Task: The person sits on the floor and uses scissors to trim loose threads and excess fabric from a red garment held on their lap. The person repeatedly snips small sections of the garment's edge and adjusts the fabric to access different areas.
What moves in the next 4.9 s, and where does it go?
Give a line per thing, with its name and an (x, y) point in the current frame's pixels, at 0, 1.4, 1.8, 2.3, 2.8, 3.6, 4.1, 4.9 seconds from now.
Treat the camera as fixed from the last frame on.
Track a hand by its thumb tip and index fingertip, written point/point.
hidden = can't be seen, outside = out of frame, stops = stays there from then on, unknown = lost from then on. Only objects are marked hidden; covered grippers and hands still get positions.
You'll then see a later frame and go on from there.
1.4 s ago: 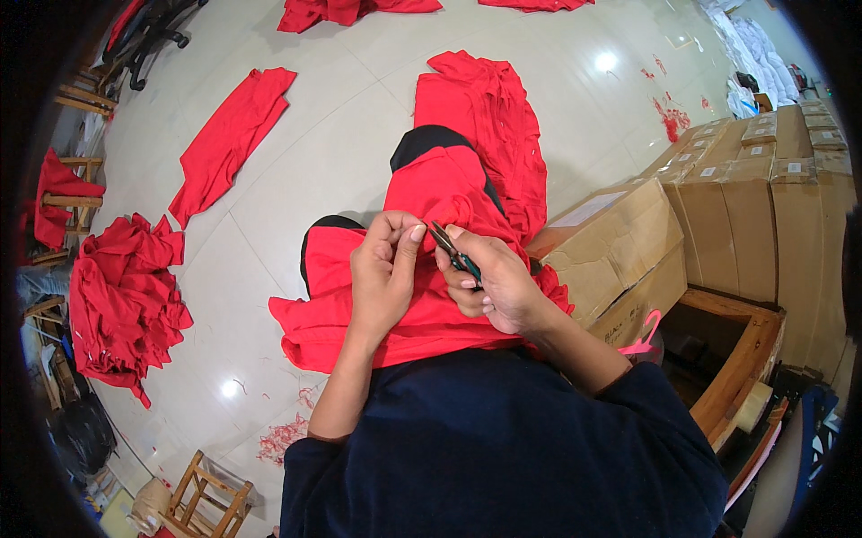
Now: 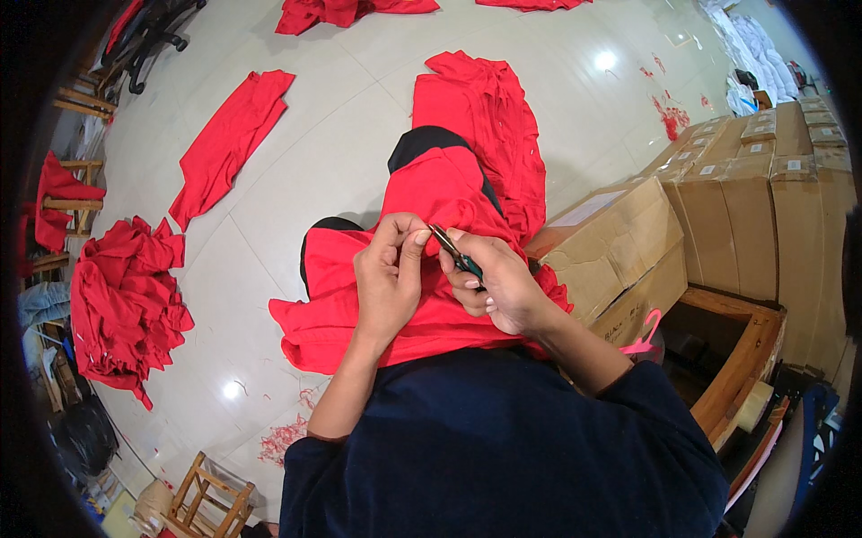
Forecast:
green-handled thread snips: (457, 256) (462, 250) (464, 249) (468, 248) (494, 227) (473, 293) (478, 259) (479, 264)
left hand: (420, 229)/(422, 232) (426, 233)/(423, 233) (427, 235)/(425, 233) (431, 237)/(431, 239) (427, 231)/(429, 224) (421, 246)/(424, 253) (413, 250)/(416, 255) (434, 270)/(428, 269)
right hand: (455, 229)/(452, 269) (450, 248)/(463, 237) (452, 248)/(466, 238) (457, 245)/(469, 238) (459, 237)/(464, 225) (465, 276)/(468, 269) (457, 272)/(473, 241) (464, 266)/(478, 248)

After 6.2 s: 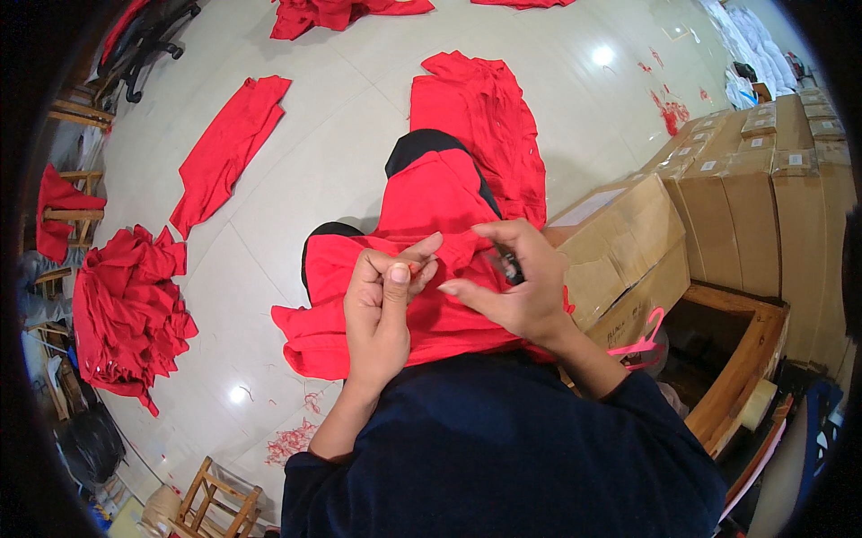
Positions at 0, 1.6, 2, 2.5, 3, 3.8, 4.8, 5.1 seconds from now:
green-handled thread snips: (510, 265) (469, 238) (463, 242) (491, 199) (506, 199) (501, 210) stops
left hand: (397, 264)/(410, 271) (411, 210)/(422, 204) (413, 212)/(420, 205) (423, 214)/(426, 224) (428, 214)/(429, 232) (423, 214)/(421, 206) (433, 221)/(434, 220) (424, 204)/(441, 204)
right hand: (456, 278)/(479, 237) (432, 256)/(449, 205) (438, 249)/(457, 208) (479, 205)/(469, 209) (481, 199)/(498, 214) (470, 218)/(475, 225) (473, 220)/(494, 242) (477, 217)/(496, 236)

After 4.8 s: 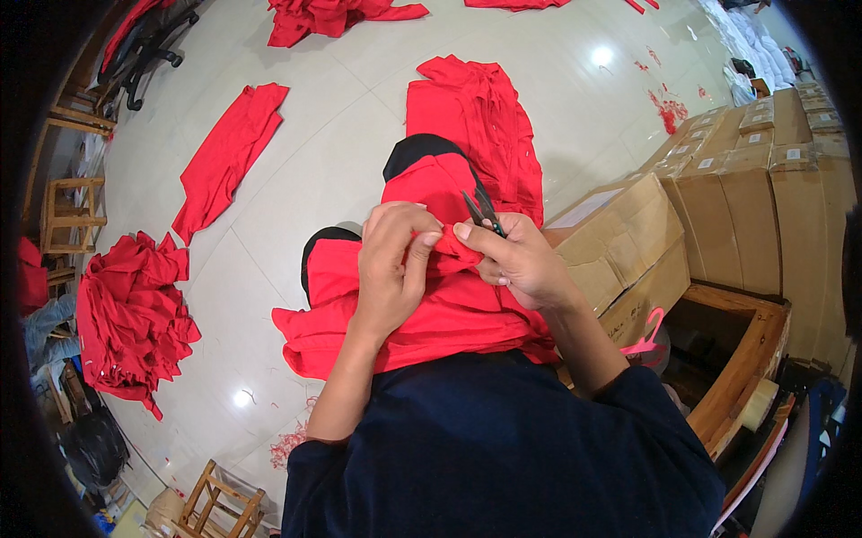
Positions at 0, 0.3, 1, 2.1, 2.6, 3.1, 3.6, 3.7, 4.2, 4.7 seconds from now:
green-handled thread snips: (486, 219) (491, 216) (477, 257) (470, 263) (472, 262) (472, 264) (475, 264) (476, 264) (474, 263) (504, 229)
left hand: (424, 226)/(425, 225) (415, 209)/(433, 209) (428, 220)/(431, 256) unknown
right hand: (463, 224)/(485, 246) (467, 221)/(487, 240) (464, 263)/(462, 231) (465, 269)/(458, 246) (466, 268)/(463, 247) (467, 271)/(460, 248) (467, 270)/(463, 251) (468, 270)/(463, 250) (466, 270)/(463, 251) (483, 236)/(481, 224)

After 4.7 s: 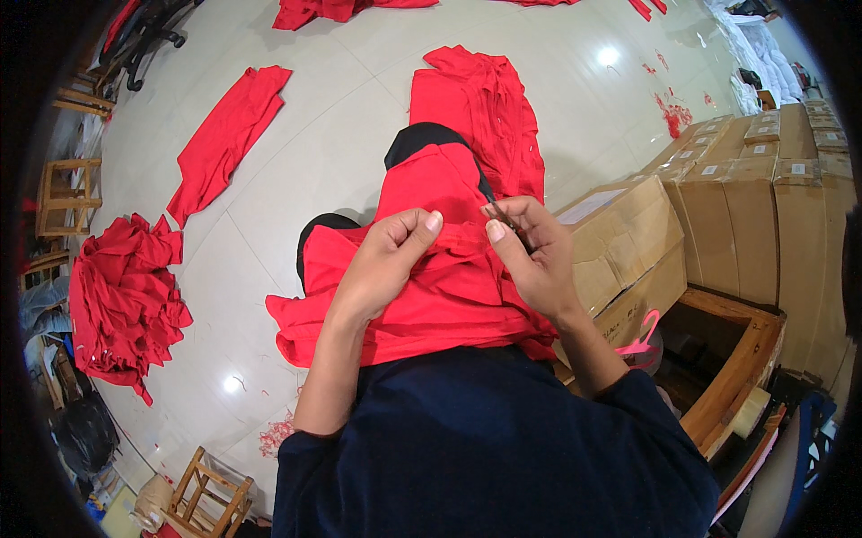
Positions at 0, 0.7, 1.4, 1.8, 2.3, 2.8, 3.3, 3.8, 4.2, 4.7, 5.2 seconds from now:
green-handled thread snips: (509, 223) (492, 267) (481, 302) (493, 300) (482, 302) (482, 293) (483, 293) (483, 293) (484, 294) (511, 265) (507, 264)
left hand: (437, 215)/(443, 240) (436, 257)/(433, 250) (428, 254)/(428, 248) (438, 265)/(434, 257) (435, 264)/(427, 255) (434, 266)/(423, 256) (435, 264)/(429, 255) (436, 268)/(435, 255) (438, 272)/(441, 253) (419, 252)/(415, 248) (451, 275)/(439, 251)
right hand: (487, 229)/(486, 217) (489, 243)/(469, 255) (474, 266)/(451, 285) (488, 264)/(462, 282) (477, 271)/(455, 295) (479, 264)/(455, 292) (480, 264)/(453, 291) (474, 268)/(459, 294) (471, 264)/(461, 294) (515, 236)/(488, 252) (476, 279)/(480, 259)

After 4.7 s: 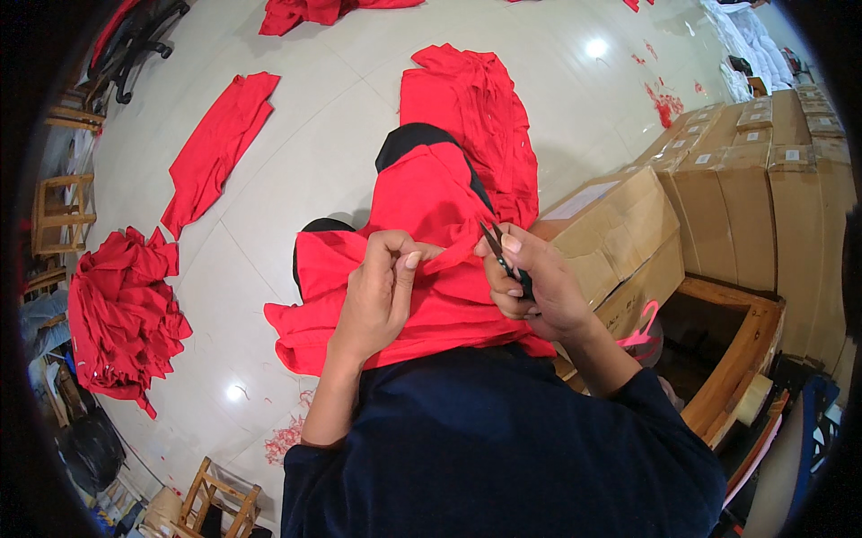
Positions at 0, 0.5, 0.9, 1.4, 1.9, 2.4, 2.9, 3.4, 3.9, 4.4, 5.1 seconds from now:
red garment: (428, 278) (421, 270) (405, 278) (407, 278) (412, 270) (412, 266) (425, 283) (421, 278) stops
green-handled thread snips: (508, 264) (504, 262) (581, 240) (572, 308) (448, 148) (459, 185) (481, 201) (477, 213) (473, 226) (480, 235) (464, 238)
left hand: (416, 254)/(411, 250) (448, 275)/(435, 251) (275, 315)/(279, 295) (288, 360)/(281, 341) (377, 312)/(356, 275) (401, 219)/(382, 179) (413, 252)/(401, 229) (418, 242)/(409, 236) (416, 249)/(418, 238) (413, 253)/(411, 243) (415, 251)/(412, 250)
right hand: (511, 234)/(485, 251) (474, 278)/(477, 258) (539, 250)/(550, 240) (569, 339)/(558, 328) (432, 166)/(450, 149) (437, 195)/(433, 187) (449, 215)/(453, 207) (450, 214)/(447, 196) (439, 249)/(441, 234) (446, 255)/(452, 233) (439, 268)/(439, 254)

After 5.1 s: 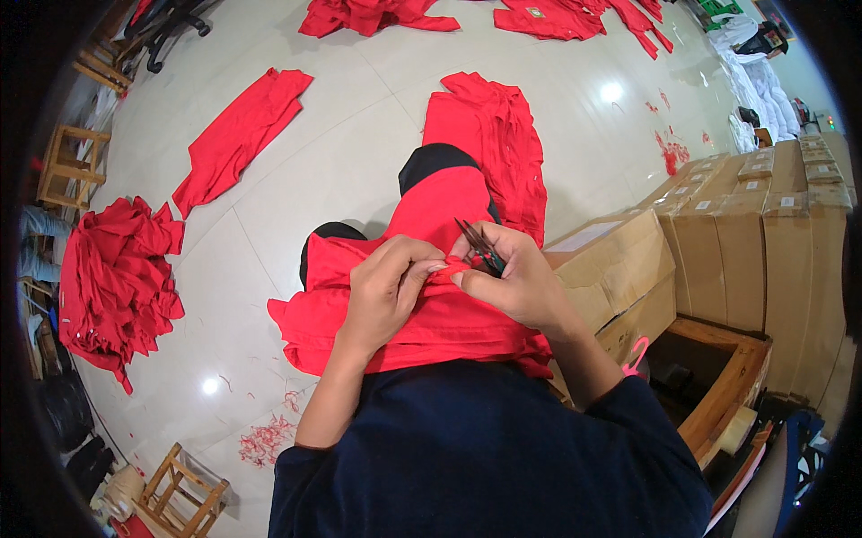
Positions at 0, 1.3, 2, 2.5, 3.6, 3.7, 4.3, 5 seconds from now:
green-handled thread snips: (485, 252) (500, 259) (473, 293) (473, 287) (477, 290) (477, 290) (478, 288) (480, 277)
left hand: (436, 258)/(434, 257) (422, 247)/(421, 248) (430, 258)/(426, 255) (429, 259)/(428, 256) (433, 268)/(437, 265) (432, 268)/(437, 266) (433, 270)/(438, 266) (437, 256)/(434, 253)
right hand: (458, 277)/(459, 264) (497, 237)/(465, 249) (470, 255)/(450, 296) (472, 254)/(460, 291) (473, 259)/(468, 297) (473, 259)/(468, 297) (475, 257)/(469, 297) (464, 281)/(480, 256)

